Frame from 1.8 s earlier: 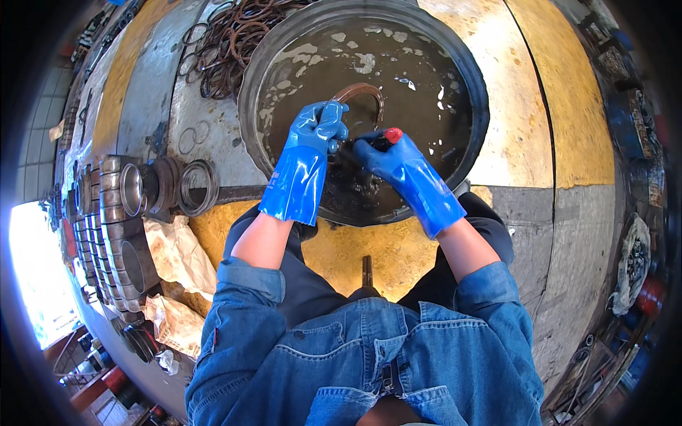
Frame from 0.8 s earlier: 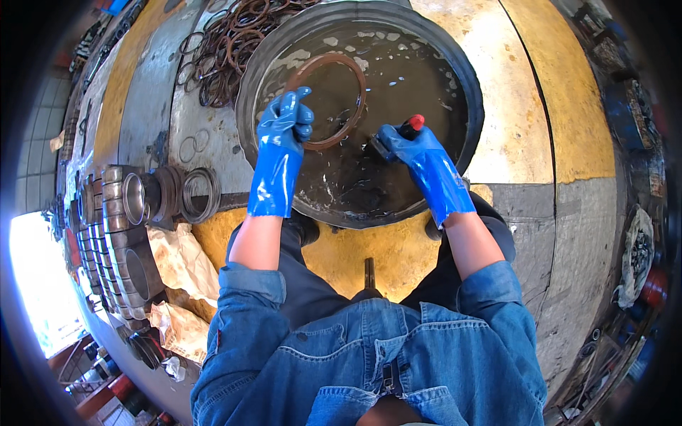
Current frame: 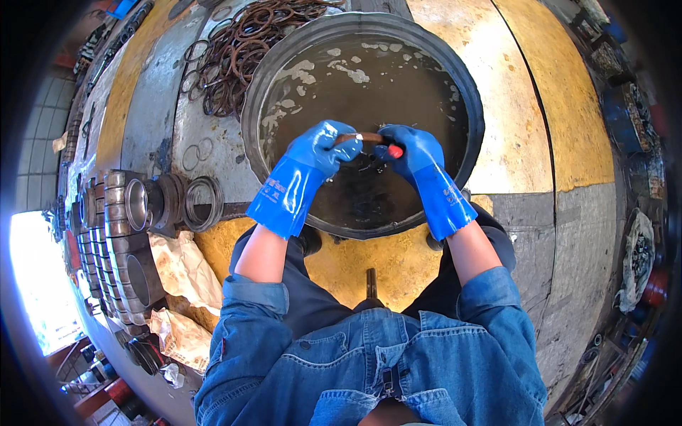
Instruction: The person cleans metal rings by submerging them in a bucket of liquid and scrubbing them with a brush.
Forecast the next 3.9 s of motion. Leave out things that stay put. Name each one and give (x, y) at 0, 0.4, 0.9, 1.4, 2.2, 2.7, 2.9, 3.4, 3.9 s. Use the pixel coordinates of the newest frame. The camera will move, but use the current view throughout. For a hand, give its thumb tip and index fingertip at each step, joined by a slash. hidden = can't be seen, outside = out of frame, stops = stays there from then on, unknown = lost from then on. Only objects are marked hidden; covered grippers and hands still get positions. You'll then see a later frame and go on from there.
brown metal ring: (359, 142) (332, 135) (349, 129) (354, 131) (351, 133) (355, 133) (353, 130) (333, 108) (348, 129)
black brush with red tip: (388, 150) (373, 146) (380, 146) (375, 153) (379, 148) (389, 136) (382, 147) (388, 150) (397, 146)
left hand: (354, 144)/(350, 130) (320, 113)/(322, 115) (327, 117)/(336, 120) (331, 119)/(340, 122) (337, 119)/(344, 125) (340, 119)/(346, 124) (335, 118)/(343, 123) (272, 106)/(300, 101) (339, 127)/(318, 92)
right hand: (381, 149)/(382, 136) (369, 148)/(363, 131) (370, 147)/(370, 154) (362, 156)/(364, 157) (370, 151)/(372, 152) (385, 132)/(387, 125) (370, 150)/(370, 156) (379, 137)/(379, 147) (386, 144)/(391, 134)

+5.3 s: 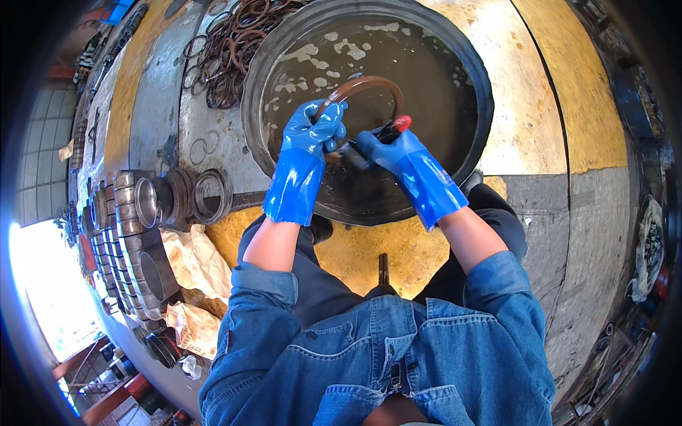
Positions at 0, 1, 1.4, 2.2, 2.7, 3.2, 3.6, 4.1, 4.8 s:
brown metal ring: (359, 117) (348, 143) (357, 153) (345, 140) (327, 112) (343, 126) (335, 115) (344, 121) (323, 99)
black brush with red tip: (375, 141) (359, 155) (395, 124) (375, 115) (395, 134) (396, 102) (381, 141) (384, 121) (397, 125)
left hand: (337, 106)/(338, 106) (324, 110)/(334, 111) (353, 135)/(351, 128) (331, 119)/(332, 114) (293, 104)/(299, 94) (320, 113)/(328, 104) (314, 109)/(318, 96) (336, 114)/(337, 104) (290, 98)/(295, 86)
right hand: (358, 140)/(364, 145) (345, 165)/(349, 163) (386, 127)/(391, 128) (365, 109)/(364, 101) (387, 131)/(392, 140) (387, 100)/(386, 91) (368, 142)/(370, 153) (376, 114)/(373, 104) (381, 121)/(385, 132)

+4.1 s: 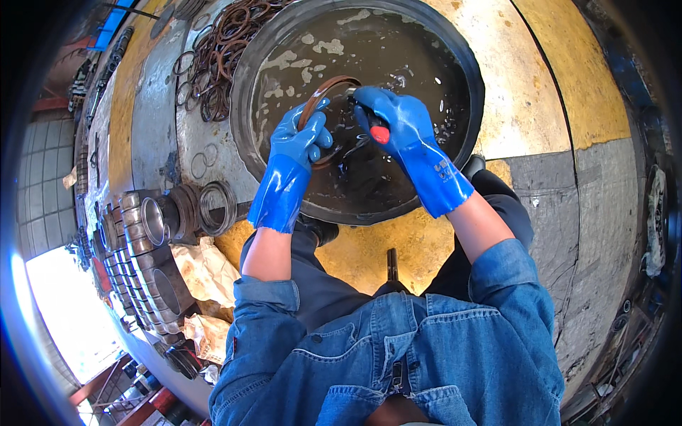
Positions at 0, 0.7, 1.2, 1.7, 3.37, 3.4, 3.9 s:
brown metal ring: (331, 121) (308, 102) (330, 113) (330, 139) (315, 124) (317, 125) (319, 114)
black brush with red tip: (371, 117) (387, 119) (384, 120) (397, 103) (374, 96) (373, 95) (371, 134)
left hand: (321, 116)/(322, 105) (274, 105)/(279, 92) (300, 110)/(277, 87) (307, 120)/(311, 115) (294, 114)/(294, 104) (296, 114)/(296, 104) (299, 112)/(300, 98)
right hand: (361, 111)/(358, 101) (369, 117)/(375, 128) (374, 120)/(379, 115) (378, 99)/(378, 99) (367, 98)/(361, 92) (363, 97)/(356, 88) (360, 133)/(360, 141)

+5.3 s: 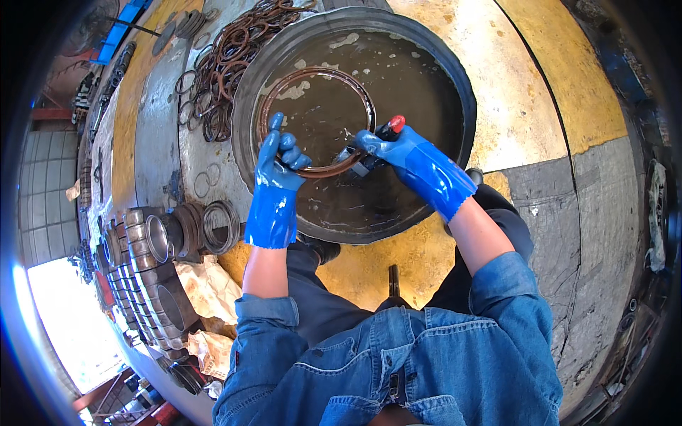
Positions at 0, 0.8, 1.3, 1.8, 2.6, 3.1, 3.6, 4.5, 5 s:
brown metal ring: (317, 121) (322, 154) (319, 138) (319, 139) (337, 137) (307, 138) (323, 146) (320, 135) (300, 117)
black brush with red tip: (375, 143) (376, 121) (387, 128) (379, 142) (356, 159) (371, 146) (369, 143) (378, 145) (412, 113)
left hand: (272, 134)/(282, 117) (299, 139)/(301, 133) (298, 135)/(304, 123) (307, 135)/(308, 126) (321, 142)/(321, 130) (282, 133)/(287, 124) (300, 136)/(309, 128) (283, 129)/(313, 122) (334, 148)/(328, 149)
right hand: (359, 136)/(360, 146) (360, 128)/(358, 117) (379, 124)/(381, 133) (368, 140)/(369, 145) (346, 161)/(345, 165) (361, 141)/(360, 154) (363, 141)/(365, 136) (369, 142)/(369, 150) (400, 111)/(397, 107)

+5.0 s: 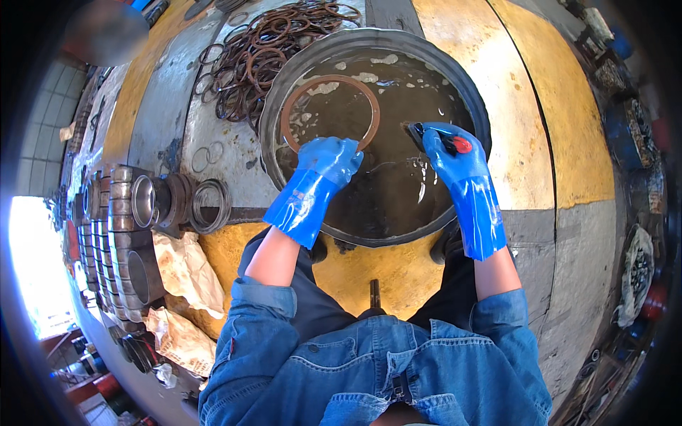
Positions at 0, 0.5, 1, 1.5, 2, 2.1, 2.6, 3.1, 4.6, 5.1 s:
brown metal ring: (330, 117) (351, 132) (339, 72) hidden hidden hidden hidden hidden hidden hidden
black brush with red tip: (438, 140) (442, 134) (462, 118) (449, 121) (443, 125) (427, 125) (427, 125) (422, 124) (372, 159) (414, 141)
brown metal ring: hidden hidden hidden hidden hidden hidden hidden (346, 154) (368, 164) (364, 165)
left hand: (355, 155)/(348, 154) (364, 176)/(362, 175) (338, 112)/(341, 110) (339, 141)/(329, 113) (312, 171)/(304, 153) (296, 167)/(288, 152) (337, 166)/(328, 160) (336, 173)/(329, 161) (346, 156)/(347, 152) (347, 157)/(348, 150)
right hand: (430, 135)/(426, 132) (437, 130)/(436, 116) (455, 111)/(454, 107) (443, 116)/(441, 114) (436, 123)/(433, 121) (421, 121)/(417, 119) (420, 124)/(418, 121) (416, 125)/(413, 121) (360, 158)/(352, 148) (401, 139)/(397, 144)

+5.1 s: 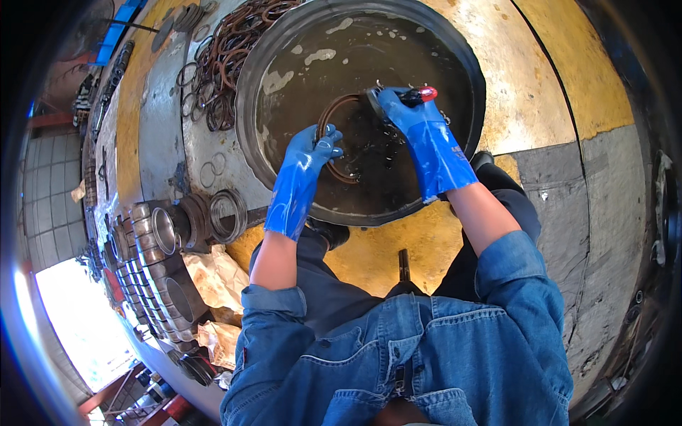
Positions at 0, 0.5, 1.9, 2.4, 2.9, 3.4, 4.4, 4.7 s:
black brush with red tip: (400, 99) (356, 143) (391, 112) (370, 121) (369, 143) (381, 121) (374, 139) (392, 129)
brown metal ring: (353, 138) (357, 144) (328, 118) (340, 130) (345, 125) (348, 129) (351, 126) (317, 107)
left hand: (332, 135)/(333, 128) (322, 123)/(334, 131) (290, 104)/(307, 118) (325, 115)/(332, 128) (335, 119)/(338, 131) (337, 124)/(336, 133) (336, 122)/(335, 131) (279, 111)/(291, 123)
right hand: (384, 101)/(383, 107) (345, 146)/(335, 136) (373, 116)/(377, 118) (371, 117)/(362, 97) (356, 145)/(356, 154) (375, 126)/(377, 125) (356, 138)/(352, 142) (374, 121)/(379, 134)

